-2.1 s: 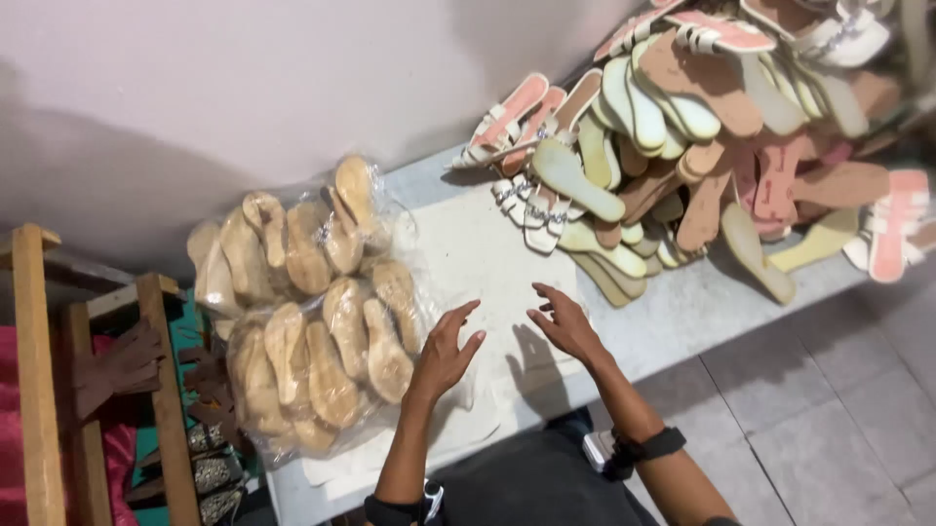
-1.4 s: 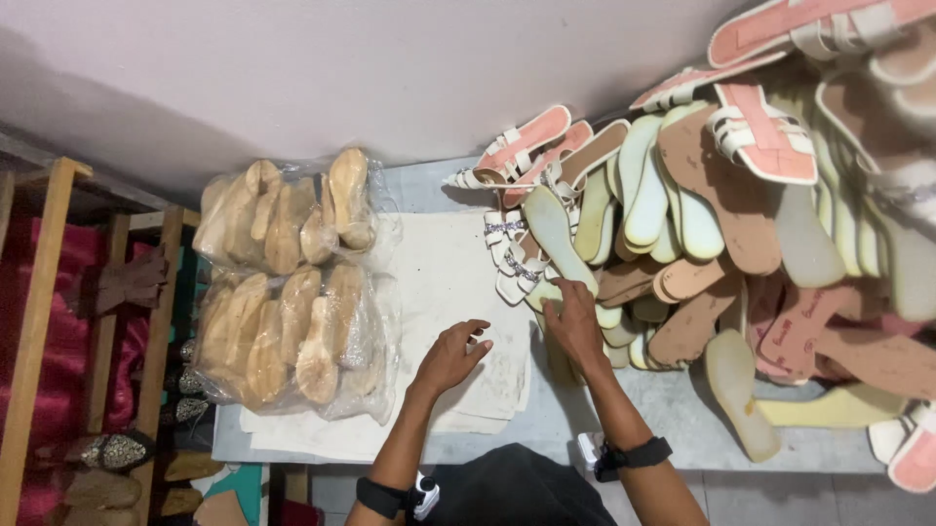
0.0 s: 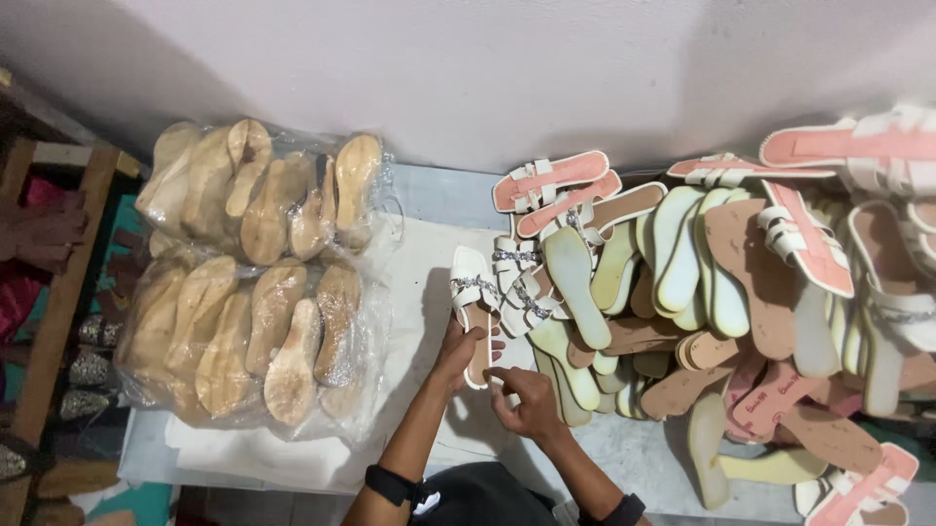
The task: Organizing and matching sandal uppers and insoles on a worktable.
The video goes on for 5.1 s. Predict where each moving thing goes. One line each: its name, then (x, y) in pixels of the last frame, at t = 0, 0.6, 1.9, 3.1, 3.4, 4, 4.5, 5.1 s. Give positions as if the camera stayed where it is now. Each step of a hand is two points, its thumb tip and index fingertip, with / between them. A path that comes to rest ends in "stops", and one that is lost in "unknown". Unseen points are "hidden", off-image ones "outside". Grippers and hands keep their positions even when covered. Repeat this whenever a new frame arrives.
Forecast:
white sandal upper with chain trim: (475, 314) (493, 296) (450, 325) (440, 283) (440, 278) (485, 292) (478, 294) (494, 331)
white sandal upper with chain trim: (614, 212) (618, 197) (545, 357) (528, 381) (514, 378) (516, 371) (517, 374) (513, 366)
left hand: (484, 332)/(484, 311) (504, 307)/(504, 293) (463, 330)/(464, 319) (455, 298)/(454, 273) (447, 303)/(459, 279) (431, 297)/(434, 261) (449, 288)/(434, 252) (469, 308)/(457, 278)
right hand: (497, 379)/(492, 366) (595, 230)/(607, 211) (533, 391)/(570, 370) (567, 402)/(514, 373) (546, 388)/(513, 370) (549, 374)/(540, 350) (548, 376)/(535, 352) (544, 372)/(538, 344)

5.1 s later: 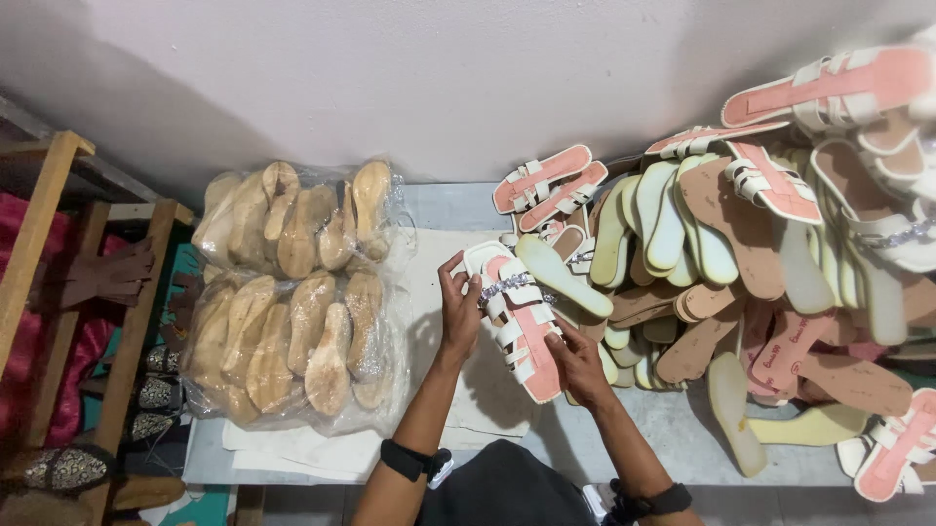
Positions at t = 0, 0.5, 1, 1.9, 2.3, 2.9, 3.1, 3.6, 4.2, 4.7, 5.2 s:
white sandal upper with chain trim: (499, 295) (498, 308) (465, 328) (429, 215) (424, 214) (424, 214) (418, 220) stops
white sandal upper with chain trim: (521, 327) (515, 338) (482, 355) (430, 234) (423, 231) (422, 229) (417, 236) stops
pale green and brown insole: (563, 275) (563, 275) (563, 275) (563, 275) (563, 275) (563, 275) (563, 275) (552, 273) (555, 340) (598, 346) (589, 349)
left hand: (475, 276)/(463, 254) (475, 283)/(465, 267) (440, 308)/(430, 292) (425, 267)/(410, 260) (425, 264)/(407, 255) (432, 264)/(410, 268) (428, 262)/(403, 267) (489, 309)/(490, 307) (512, 312)/(498, 303) (534, 337)/(524, 326) (502, 325)/(499, 323)
right hand: (550, 333)/(544, 312) (539, 337)/(531, 317) (499, 354)/(501, 331) (432, 256)/(444, 238) (427, 253)/(437, 239) (420, 251)/(446, 226) (432, 260)/(458, 232) (550, 310)/(559, 284) (600, 344)/(603, 338) (570, 340)/(574, 325) (542, 303)/(547, 267)

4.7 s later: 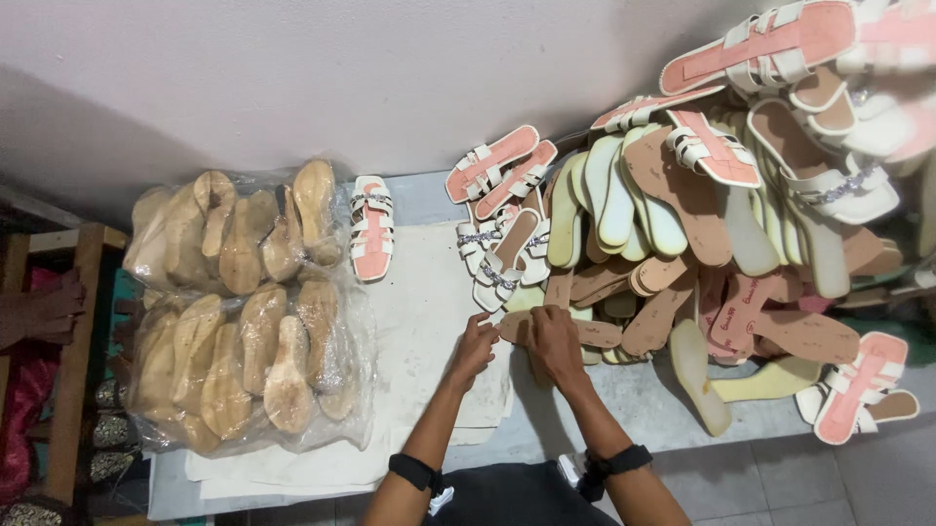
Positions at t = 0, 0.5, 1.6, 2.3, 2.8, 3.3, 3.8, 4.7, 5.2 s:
white sandal upper with chain trim: (506, 260) (498, 263) (436, 317) (425, 312) (427, 333) (449, 365) (443, 389) (455, 381) (456, 330)
white sandal upper with chain trim: (475, 243) (475, 243) (475, 243) (471, 251) (482, 275) (487, 290) (508, 301) (480, 340) (472, 319)
left hand: (498, 328)/(488, 317) (464, 321)/(462, 318) (442, 308)/(445, 308) (416, 301)/(434, 307) (418, 314)/(440, 323) (443, 331)/(457, 335) (423, 325)/(454, 356) (436, 316)/(449, 331) (445, 308)/(442, 282)
right hand: (532, 328)/(536, 313) (505, 292)/(506, 256) (480, 282)/(494, 275) (486, 284)/(490, 286) (529, 287)/(528, 281) (537, 280)/(552, 268) (562, 272)/(563, 257) (501, 313)/(506, 283) (491, 327)/(473, 294)

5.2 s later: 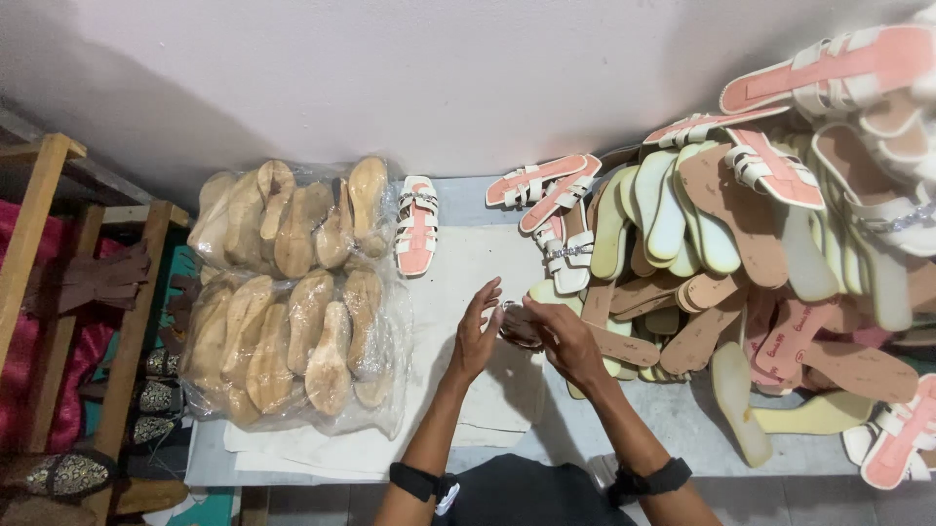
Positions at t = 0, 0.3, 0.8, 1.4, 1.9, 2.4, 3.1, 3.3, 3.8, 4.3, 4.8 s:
white sandal upper with chain trim: (515, 327) (505, 329) (516, 324) (506, 327) (503, 316) (504, 329) (484, 310) (476, 295) (454, 237) (453, 221) (454, 219)
white sandal upper with chain trim: (525, 320) (516, 320) (527, 305) (518, 307) (508, 339) (510, 303) (489, 285) (483, 268) (456, 219) (457, 205) (457, 204)
left hand: (499, 307)/(497, 283) (498, 315)/(509, 296) (523, 368)/(486, 305) (516, 368)/(489, 310) (503, 373)/(517, 337) (518, 362)/(494, 312) (480, 341)/(470, 316) (477, 327)/(463, 302) (457, 266)/(449, 248) (451, 253)/(437, 231) (469, 269)/(454, 235)
right hand: (542, 330)/(529, 296) (521, 344)/(514, 310) (546, 293)/(557, 256) (511, 321)/(542, 263) (523, 322)/(524, 277) (506, 319)/(529, 268) (500, 314)/(518, 282) (494, 299)/(510, 271) (476, 250)/(487, 228) (475, 239)/(485, 219) (476, 240)/(484, 219)

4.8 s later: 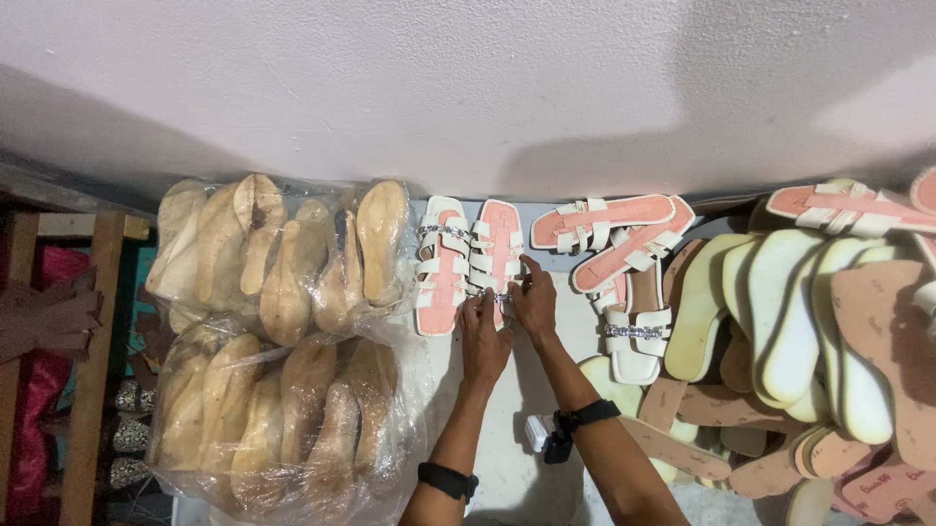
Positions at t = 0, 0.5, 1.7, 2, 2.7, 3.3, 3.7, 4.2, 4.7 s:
white sandal upper with chain trim: (493, 281) (497, 285) (499, 308) stops
white sandal upper with chain trim: (496, 256) (497, 259) (500, 276) stops
white sandal upper with chain trim: (636, 324) (636, 324) (583, 315) (556, 328) (515, 355) (535, 355) (521, 352) (518, 355) (547, 377)
white sandal upper with chain trim: hidden hidden (642, 426) (626, 414) (645, 401) (591, 485) (584, 519) (592, 511) (583, 491)
pair of pink-backed white sandal uppers: (616, 234) (615, 233) (598, 268) stops
left hand: (505, 333)/(489, 290) (514, 332)/(504, 308) (621, 392)/(581, 345) (589, 385)/(569, 349) (535, 395)/(525, 363) (571, 416)/(526, 360) (555, 426)/(517, 364) (563, 423)/(521, 369) (524, 424)/(525, 359)
right hand: (512, 285)/(524, 256) (588, 290)/(607, 269) (601, 450)/(615, 429) (637, 431)/(669, 405) (648, 431)/(666, 417) (583, 518)/(604, 476) outside/(580, 477) outside/(585, 456) outside/(615, 484)

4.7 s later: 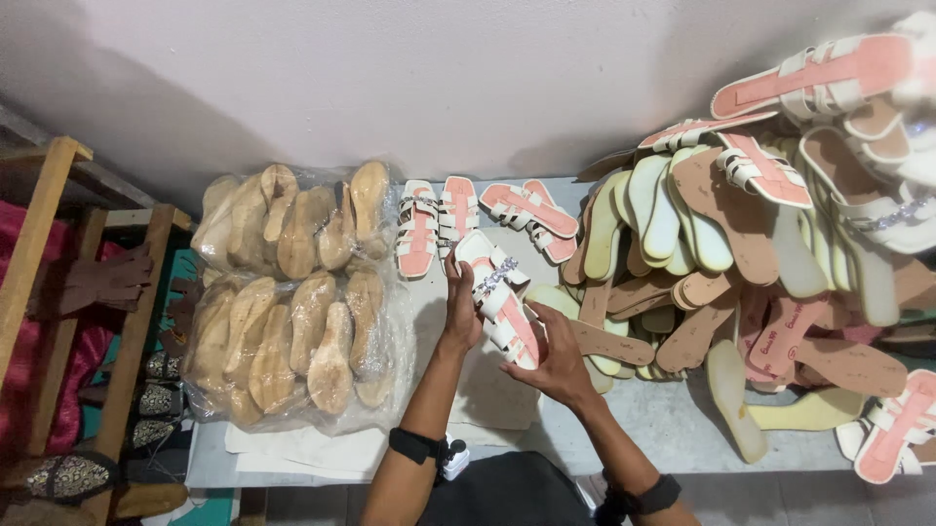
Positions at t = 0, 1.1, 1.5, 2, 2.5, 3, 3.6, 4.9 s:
white sandal upper with chain trim: (488, 273) (489, 296) (474, 298) (484, 297) (486, 300) (488, 280) (484, 261) (412, 227)
white sandal upper with chain trim: (507, 319) (502, 318) (494, 319) (501, 318) (501, 322) (493, 303) (489, 282) (432, 256)
pair of pink-backed white sandal uppers: (532, 215) (532, 215) (532, 215) (532, 215) (532, 215) (532, 215) (520, 213) (499, 263)
left hand: (460, 265)/(466, 244) (464, 295)/(496, 283) (423, 283)/(478, 269) (443, 281)/(487, 271) (445, 286)/(487, 275) (495, 319)/(479, 300) (492, 297)/(476, 278) (438, 274)/(415, 260)
right hand: (502, 368)/(526, 306) (500, 361)/(526, 315) (521, 344)/(537, 312) (530, 339)/(532, 318) (527, 341)/(527, 324) (524, 323)/(519, 327) (526, 254)/(535, 228) (543, 314)/(535, 276)

